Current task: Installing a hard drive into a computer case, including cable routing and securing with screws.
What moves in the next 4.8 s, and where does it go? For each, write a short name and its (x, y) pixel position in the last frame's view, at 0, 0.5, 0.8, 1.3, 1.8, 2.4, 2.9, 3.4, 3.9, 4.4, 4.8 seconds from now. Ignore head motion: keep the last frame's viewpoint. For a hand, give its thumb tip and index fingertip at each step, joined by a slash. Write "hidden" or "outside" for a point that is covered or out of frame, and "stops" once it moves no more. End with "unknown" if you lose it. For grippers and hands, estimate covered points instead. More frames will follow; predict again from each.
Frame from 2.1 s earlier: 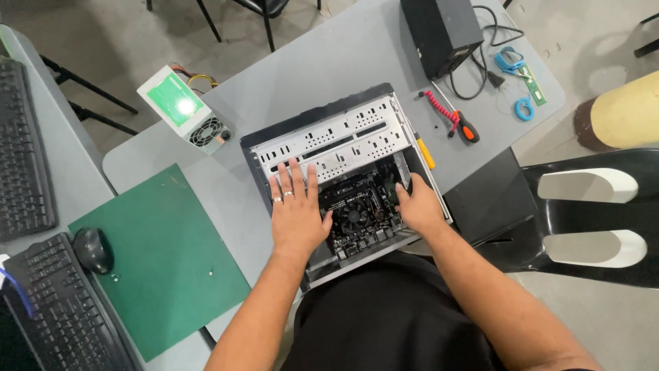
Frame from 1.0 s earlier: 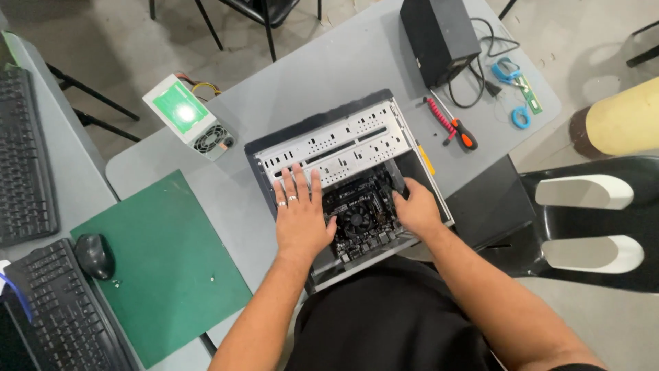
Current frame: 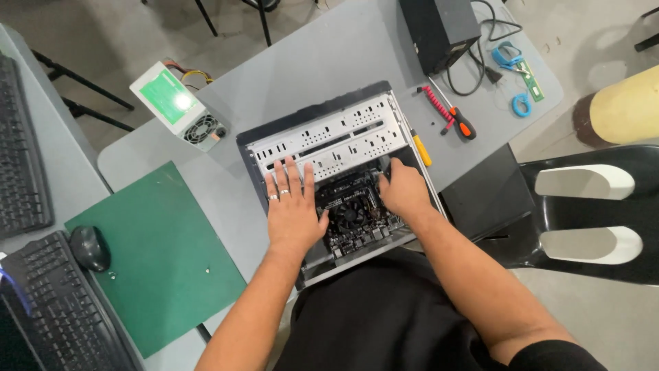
left hand: (326, 214)/(306, 165) (325, 213)/(308, 165) (323, 215)/(309, 166) (320, 205)/(307, 164) (360, 166)/(353, 138) (358, 167)/(353, 141) (357, 167)/(352, 142) (359, 169)/(352, 142) (360, 167)/(353, 142) (362, 170)/(353, 143) (361, 164)/(363, 152)
right hand: (382, 174)/(391, 164) (377, 168)/(389, 155) (377, 171)/(379, 169) (379, 177)/(381, 173) (384, 182)/(389, 169) (372, 172)/(381, 174) (371, 162)/(382, 169) (371, 161)/(376, 160) (376, 166)/(382, 169) (379, 169)/(383, 168) (373, 162)/(375, 164)

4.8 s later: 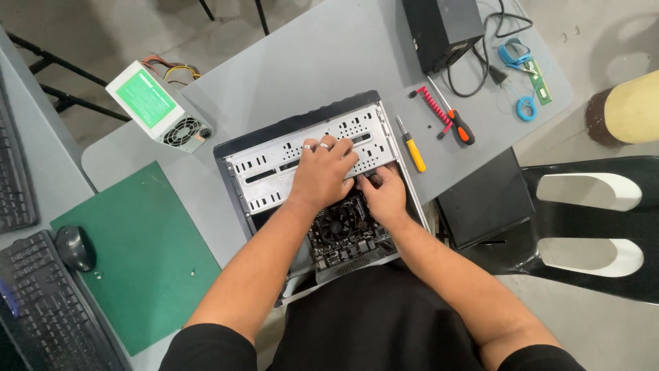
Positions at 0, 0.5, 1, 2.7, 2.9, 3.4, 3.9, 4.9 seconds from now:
orange and black screwdriver: (455, 117) (455, 117) (455, 117) (521, 146) (519, 130) (400, 147) (400, 159) (365, 195)
small black screw: (430, 128) (430, 128) (430, 128) (465, 107) (453, 121) hidden hidden hidden
left hand: (346, 174)/(348, 162) (353, 163)/(354, 159) (352, 175)/(359, 157) (471, 110)/(476, 107) (455, 122)/(462, 115) (221, 263)/(222, 261) (132, 278)/(130, 279) (104, 271)/(113, 272)
right hand: (360, 171)/(363, 173) (358, 174)/(361, 178) (433, 166)/(421, 175) (537, 167)/(535, 159) (534, 154)/(529, 144) (418, 175)/(415, 159) (409, 185)/(423, 199) (375, 218)/(375, 208)

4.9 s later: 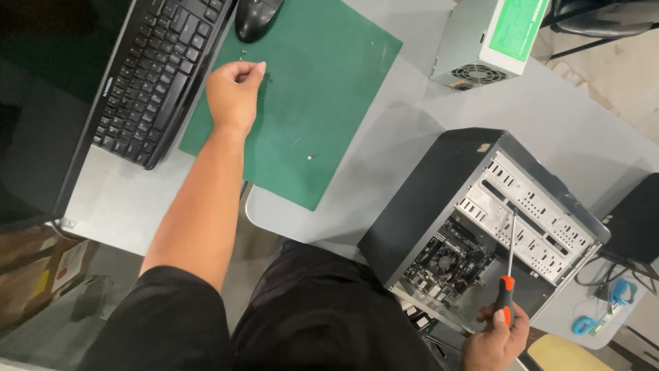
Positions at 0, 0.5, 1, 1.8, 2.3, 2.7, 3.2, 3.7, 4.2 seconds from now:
orange and black screwdriver: (507, 285) (502, 287) (522, 350) outside (497, 332) (513, 334) (509, 360) (524, 337) (529, 327)
small metal screw: hidden (301, 118) (506, 304) (535, 365) (482, 299) (521, 277) hidden hidden hidden
left hand: (261, 63)/(262, 72) (306, 115)/(314, 126) (504, 297)/(492, 308) (538, 358)/(525, 365) (485, 291)/(475, 302) (525, 271)/(520, 274) (558, 254)/(547, 258) (263, 106)/(264, 103) (280, 92)/(279, 84)
right hand: (501, 312)/(500, 301) (497, 320)/(502, 304) outside/(543, 364) outside (537, 348)/(506, 351) (538, 370)/(519, 362) outside outside/(507, 361) (540, 364)/(510, 344)

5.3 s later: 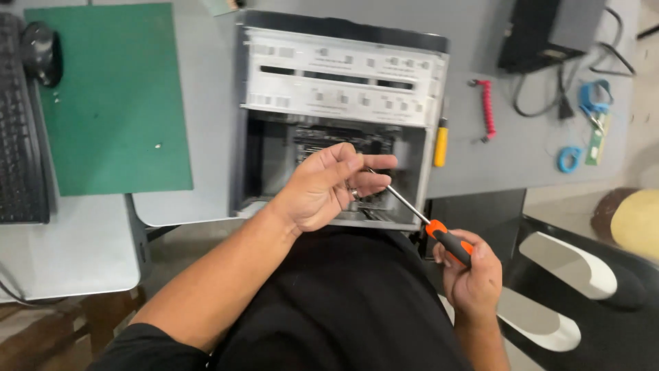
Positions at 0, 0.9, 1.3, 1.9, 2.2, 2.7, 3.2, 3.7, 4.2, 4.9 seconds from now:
orange and black screwdriver: (438, 230) (511, 234) (501, 237) (427, 202) (447, 193) (485, 190) (454, 131) (435, 117) (412, 95) (425, 98)
small black screw: (369, 168) (452, 206) (414, 214) (383, 134) (405, 107) (412, 129) (382, 109) (378, 110) (367, 110) hidden
left hand: (358, 158)/(351, 171) (444, 199)/(432, 209) (406, 207)/(392, 212) (374, 127)/(377, 128) (398, 103)/(404, 99) (381, 160)/(382, 160) (396, 129)/(396, 85) (395, 130)/(394, 85) (392, 133)/(394, 86) (434, 117)/(413, 93)
right hand: (480, 248)/(451, 237) (561, 240)/(525, 236) (561, 244)/(530, 235) (458, 217)/(422, 223) (478, 227)/(456, 214) (548, 218)/(512, 205) (501, 126)/(495, 132) (462, 115)/(471, 108) (420, 91)/(464, 73) (443, 66)/(504, 124)

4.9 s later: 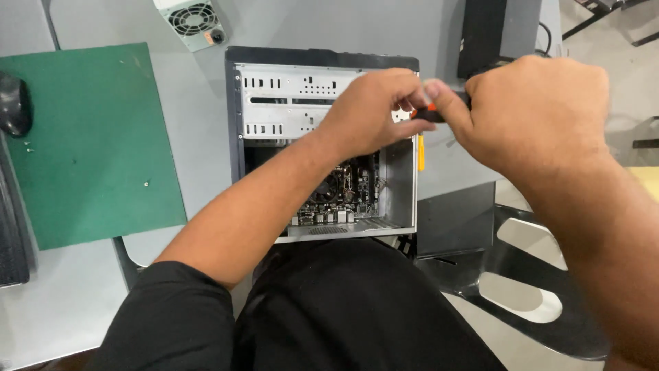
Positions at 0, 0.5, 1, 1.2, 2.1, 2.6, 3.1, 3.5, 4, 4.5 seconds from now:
orange and black screwdriver: (422, 113) (419, 113) (423, 113) (427, 113) (423, 106) (421, 112) (436, 104) (428, 100) (425, 96) (539, 113)
left hand: (433, 129)/(414, 110) (427, 125)/(420, 125) (420, 133)/(443, 108) (424, 126)/(412, 120) (429, 125)/(412, 124) (425, 123)/(427, 110) (426, 122)/(433, 126) (418, 117)/(422, 110) (429, 115)/(427, 114) (365, 160)/(364, 151)
right hand: (437, 85)/(493, 129) (439, 114)/(464, 114) (425, 119)/(458, 107) (416, 100)/(467, 122) (421, 111)/(455, 102) (422, 112)/(457, 100) (421, 104)/(468, 114) (421, 104)/(461, 97) (423, 112)/(452, 92) (593, 120)/(599, 110)

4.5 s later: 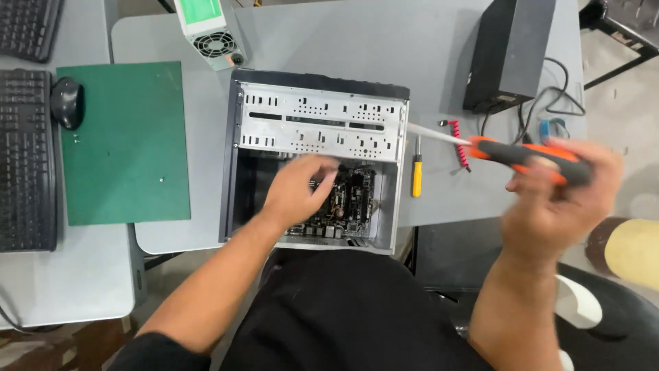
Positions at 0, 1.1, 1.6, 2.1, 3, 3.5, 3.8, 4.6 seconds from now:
orange and black screwdriver: (482, 147) (435, 171) stops
red coiled SATA cable: (459, 144) (459, 144) (459, 144) (459, 144) (441, 175) (327, 246) (317, 238) (336, 196)
left hand: (335, 178)/(340, 170) (382, 226)/(384, 244) outside unknown
right hand: (531, 158)/(545, 149) (426, 198)/(442, 189) (439, 194)/(459, 180) (455, 183)/(458, 180) (442, 180)/(444, 176) (337, 253)/(340, 237) (328, 227)/(324, 226) (357, 177)/(361, 182)

